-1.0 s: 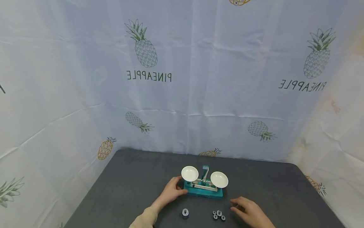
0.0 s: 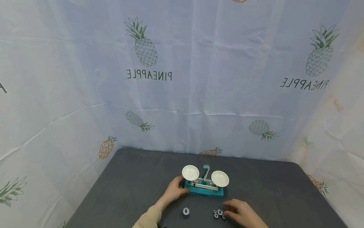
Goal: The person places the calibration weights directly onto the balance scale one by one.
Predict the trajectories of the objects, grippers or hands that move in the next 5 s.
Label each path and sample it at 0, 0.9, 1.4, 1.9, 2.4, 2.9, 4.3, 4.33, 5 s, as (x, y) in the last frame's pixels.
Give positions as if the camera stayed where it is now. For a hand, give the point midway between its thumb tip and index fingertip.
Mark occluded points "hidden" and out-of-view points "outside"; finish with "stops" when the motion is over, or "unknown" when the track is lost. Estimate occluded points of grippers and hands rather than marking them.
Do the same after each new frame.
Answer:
small silver calibration weight: (224, 217) (224, 217) (225, 217) (227, 210) (232, 195) (230, 184) (218, 177) stops
right hand: (224, 213) (225, 222) (226, 222) (228, 214) (234, 200) (231, 188) (217, 181) stops

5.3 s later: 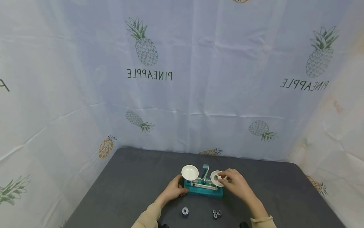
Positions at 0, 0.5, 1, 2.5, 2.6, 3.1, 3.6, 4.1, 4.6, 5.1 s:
medium silver calibration weight: (220, 213) (220, 213) (220, 213) (220, 213) (220, 214) (221, 212) (225, 200) (227, 185) (224, 177) (222, 176)
right hand: (219, 182) (222, 189) (223, 205) (220, 219) (220, 219) (221, 217) (225, 205) (228, 189) (225, 180) (223, 179)

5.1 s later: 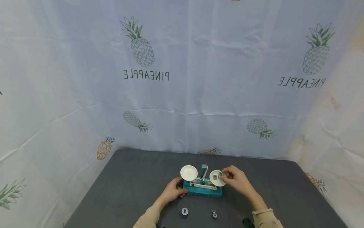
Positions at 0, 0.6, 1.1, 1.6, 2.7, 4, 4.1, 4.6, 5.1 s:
right hand: (222, 178) (220, 178) (221, 178) (221, 179) (218, 202) (214, 215) (214, 216) (214, 218) (215, 213)

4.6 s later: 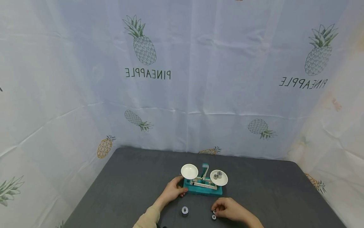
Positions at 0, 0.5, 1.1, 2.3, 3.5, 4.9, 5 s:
tiny silver calibration weight: (214, 212) (216, 209) (219, 187) (218, 179) stops
right hand: (215, 217) (216, 213) (220, 191) (218, 184) (217, 182) (223, 203) (222, 206)

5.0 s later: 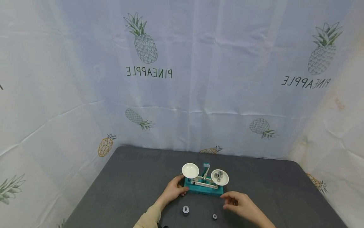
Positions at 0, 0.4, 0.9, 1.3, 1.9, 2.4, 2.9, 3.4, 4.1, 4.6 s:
small silver calibration weight: (214, 217) (214, 217) (214, 217) (215, 217) (216, 212) (221, 194) (223, 180) stops
right hand: (223, 205) (217, 216) (213, 222) (213, 224) (215, 218) (221, 199) (223, 184) stops

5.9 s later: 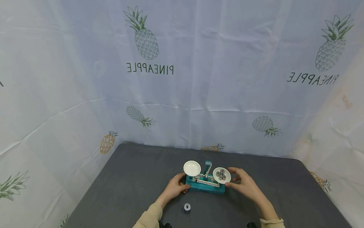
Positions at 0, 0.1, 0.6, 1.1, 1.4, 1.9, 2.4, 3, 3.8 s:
right hand: (228, 179) (227, 180) (226, 182) (225, 185) stops

